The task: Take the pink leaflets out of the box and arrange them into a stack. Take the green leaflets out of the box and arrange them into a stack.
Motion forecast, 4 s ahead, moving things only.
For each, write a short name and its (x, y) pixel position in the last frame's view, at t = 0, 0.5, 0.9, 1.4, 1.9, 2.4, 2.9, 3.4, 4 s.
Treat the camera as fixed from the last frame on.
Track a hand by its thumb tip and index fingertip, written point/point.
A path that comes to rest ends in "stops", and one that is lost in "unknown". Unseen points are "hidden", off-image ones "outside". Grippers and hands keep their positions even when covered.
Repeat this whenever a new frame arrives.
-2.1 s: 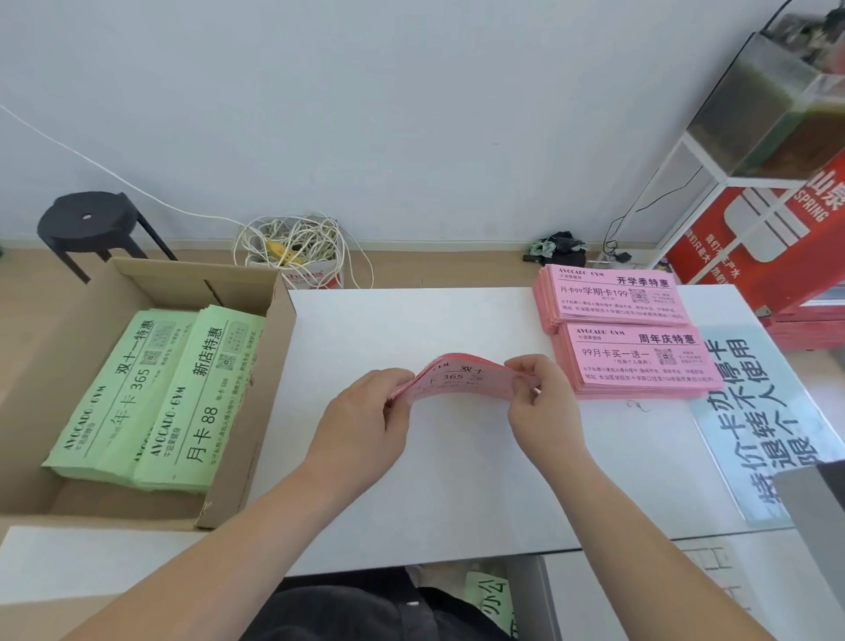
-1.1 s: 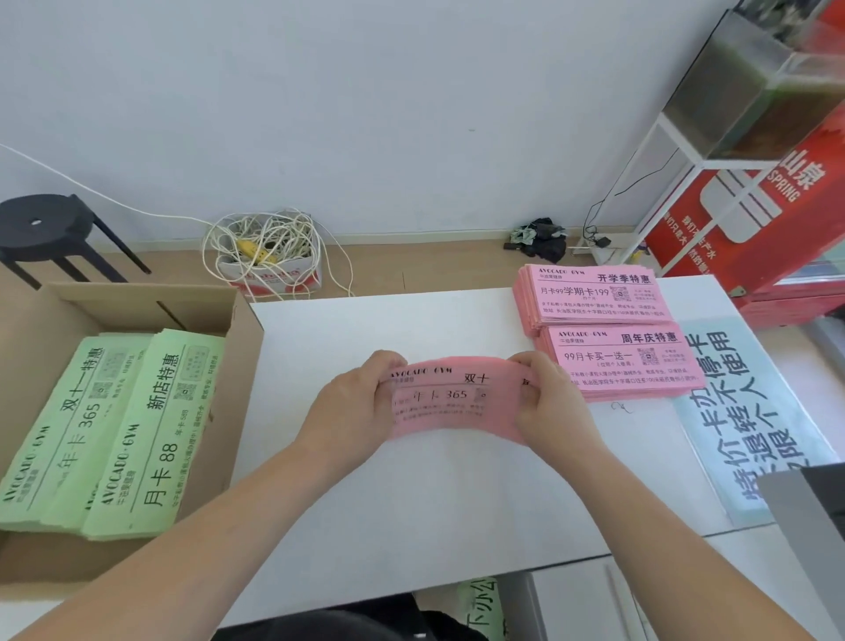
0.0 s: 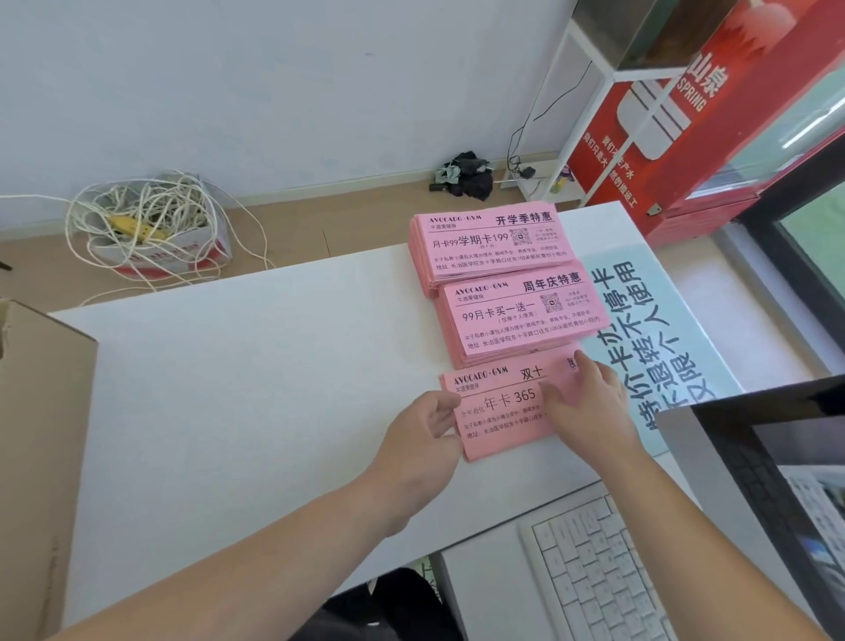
bunch of pink leaflets: (520, 400) (525, 395) (544, 381) stops
left hand: (443, 442)/(460, 401) (456, 434)/(461, 396) (402, 423)/(402, 387) outside outside outside outside outside outside
right hand: (546, 385)/(579, 352) (552, 376)/(578, 358) (467, 378)/(465, 365) (2, 429)/outside outside outside outside outside outside

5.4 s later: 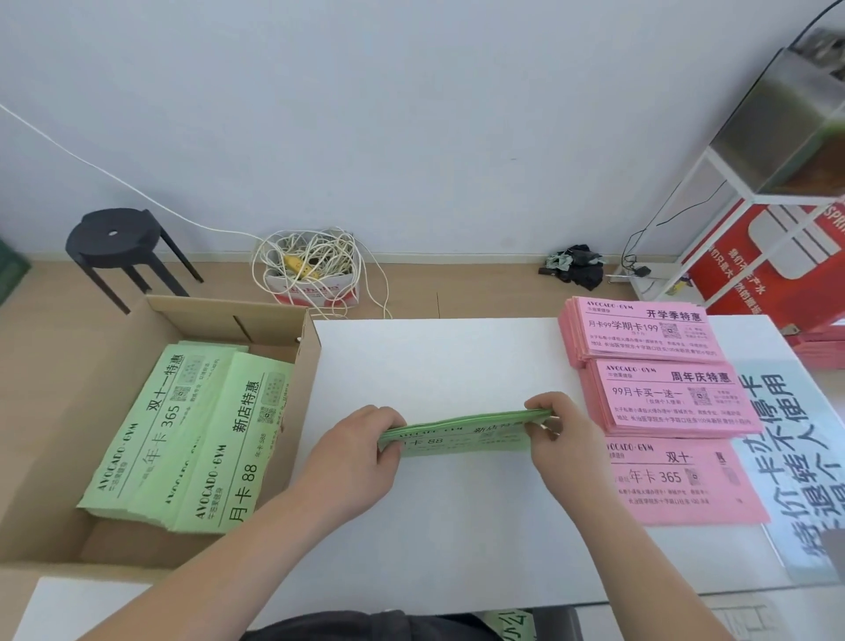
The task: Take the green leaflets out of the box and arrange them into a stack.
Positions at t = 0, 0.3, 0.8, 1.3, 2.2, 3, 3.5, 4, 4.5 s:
bunch of green leaflets: (465, 432) (466, 433) (449, 451) (442, 443) (451, 427) (428, 441) (444, 441) (462, 405) (484, 399)
left hand: (399, 439)/(405, 434) (401, 434)/(407, 420) (393, 430)/(390, 401) (378, 482)/(386, 441) (413, 495)/(432, 450) (357, 498)/(362, 442) (396, 428)/(400, 426) (395, 409)/(402, 402) (401, 420)/(428, 376)
right hand: (536, 427)/(528, 410) (521, 435)/(524, 403) (511, 444)/(521, 393) (428, 433)/(447, 429) (425, 415)/(441, 455) (422, 421)/(441, 466) (468, 453)/(447, 430) (524, 412)/(520, 397) (522, 406)/(524, 375)

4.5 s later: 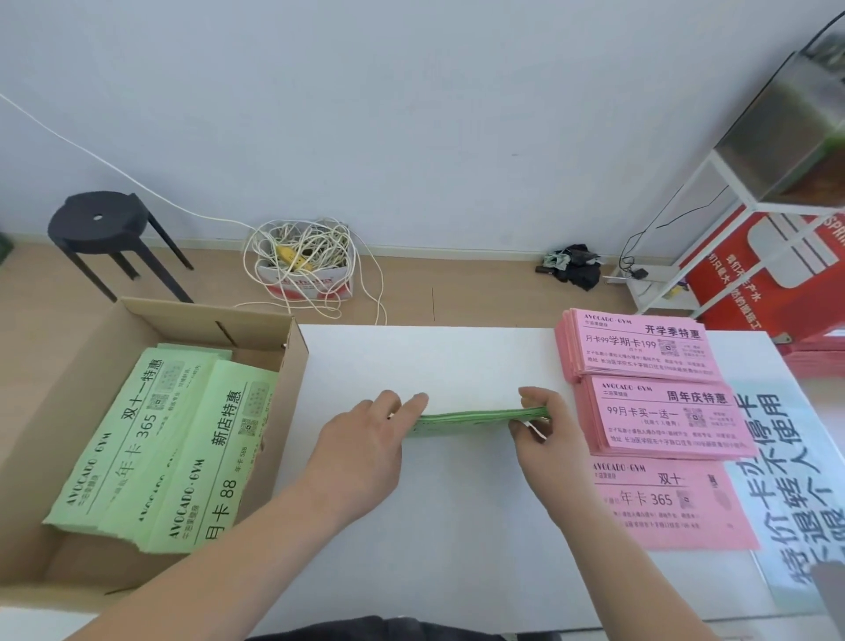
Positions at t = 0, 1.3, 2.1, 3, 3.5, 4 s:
bunch of green leaflets: (475, 422) (472, 354) (484, 350) (489, 347) (496, 351) (496, 351)
bunch of green leaflets: (215, 453) (215, 453) (215, 453) (215, 453) (215, 453) (196, 467)
left hand: (389, 437)/(418, 393) (450, 379)/(456, 308) (430, 339)/(425, 316) (424, 344)/(428, 322) (142, 428)/(169, 398) (112, 519)/(151, 452)
right hand: (515, 425)/(518, 394) (503, 388)/(483, 309) (494, 379)/(485, 306) (468, 369)/(464, 322) (268, 366)/(256, 351) (204, 440)/(172, 430)

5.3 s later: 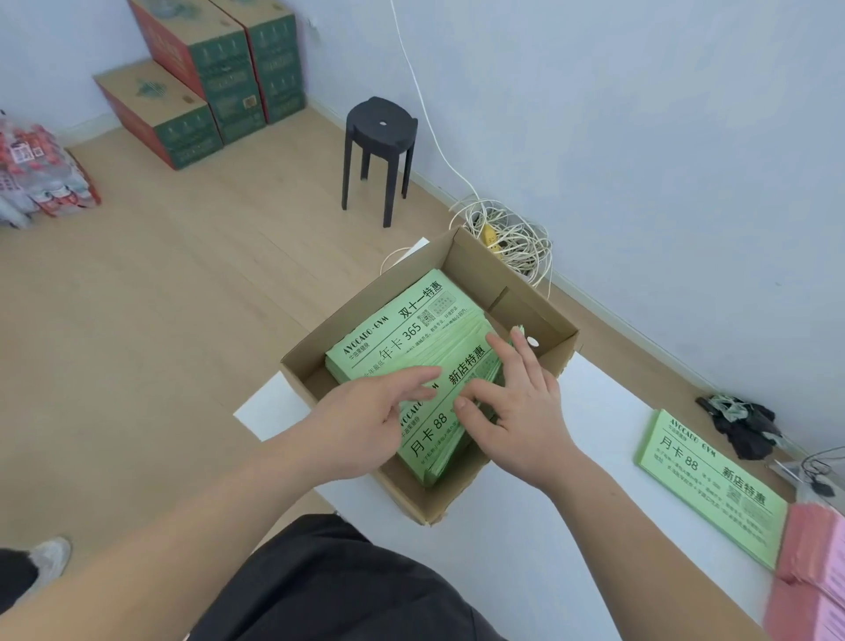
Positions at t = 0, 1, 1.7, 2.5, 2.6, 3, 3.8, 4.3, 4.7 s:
bunch of green leaflets: (449, 403) (451, 406) (460, 375) (610, 528) (617, 530) (620, 541) (591, 535) (663, 492) (694, 469)
left hand: (389, 406)/(439, 364) (394, 400)/(429, 366) (440, 386)/(457, 344) (615, 529)/(644, 510) (606, 531)/(637, 495) (583, 535)/(605, 502) (586, 497)/(577, 466) (661, 453)/(664, 418) (701, 431)/(697, 401)
right hand: (460, 397)/(455, 405) (463, 393)/(444, 392) (511, 384)/(481, 348) (672, 601)/(694, 571) (682, 606)/(711, 569) (705, 622)/(742, 589) (691, 593)/(723, 591) (800, 564)/(819, 543) (834, 532)/outside

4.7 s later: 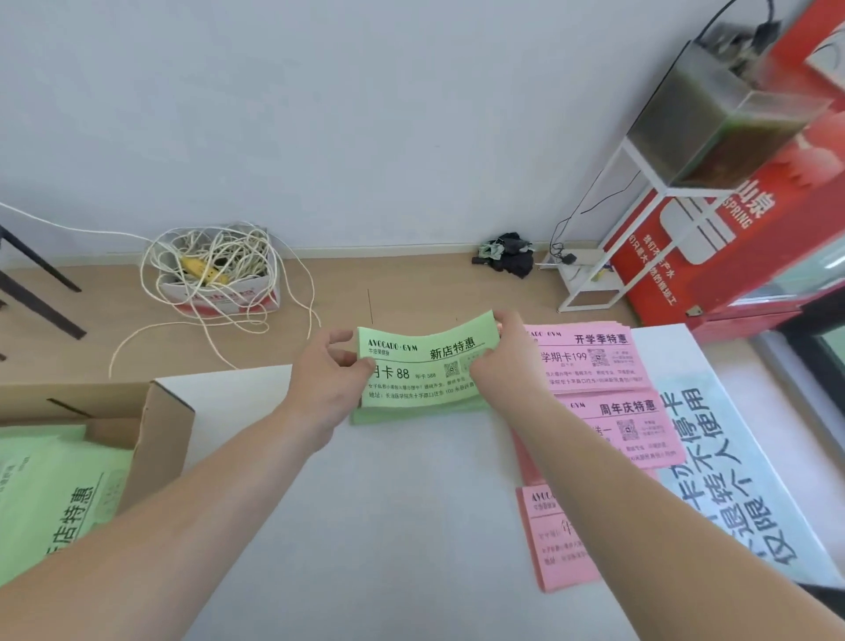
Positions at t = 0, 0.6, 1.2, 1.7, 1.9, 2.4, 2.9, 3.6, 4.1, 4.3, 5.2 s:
bunch of green leaflets: (59, 509) (59, 509) (59, 509) (59, 509) (59, 509) (78, 595) (68, 598) (66, 587) (81, 586) (63, 595) (99, 579)
left hand: (367, 360)/(350, 334) (377, 419)/(363, 368) (372, 416)/(353, 365) (333, 448)/(308, 380) (75, 585)/(76, 525) outside outside outside outside outside outside
right hand: (489, 359)/(491, 319) (416, 429)/(397, 338) (422, 422)/(382, 338) (360, 408)/(348, 363) (175, 450)/(169, 427) outside outside outside/(12, 624) outside outside/(1, 630) (7, 611)/outside

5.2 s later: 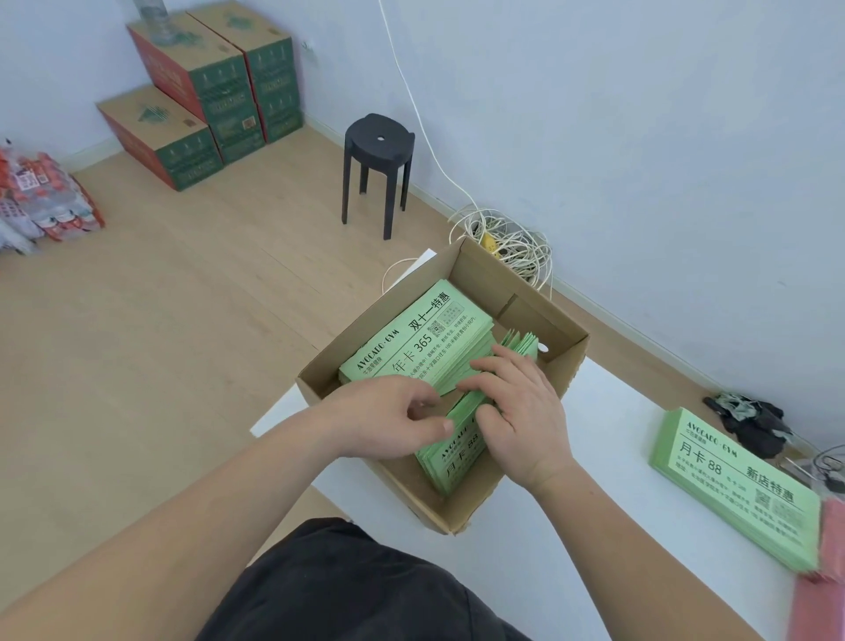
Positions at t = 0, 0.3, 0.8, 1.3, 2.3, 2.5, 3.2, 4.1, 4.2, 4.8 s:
bunch of green leaflets: (469, 416) (472, 410) (471, 360) (673, 479) (675, 545) (642, 556) (647, 549) (653, 554) (648, 551) (655, 559)
left hand: (449, 422)/(442, 393) (448, 432)/(463, 393) (454, 368)/(460, 326) (634, 462)/(662, 447) (619, 503)/(627, 485) (602, 508)/(606, 484) (619, 592)/(686, 573) (586, 550)/(622, 509) (583, 550)/(605, 501) (594, 575)/(639, 540)
right hand: (492, 402)/(462, 387) (497, 409)/(466, 381) (515, 352)/(507, 332) (747, 507)/(745, 484) (755, 605)/(791, 562) (719, 601)/(769, 565) (682, 552)/(659, 571) (682, 555)/(705, 609) (675, 545)/(676, 597) (678, 555)/(663, 576)

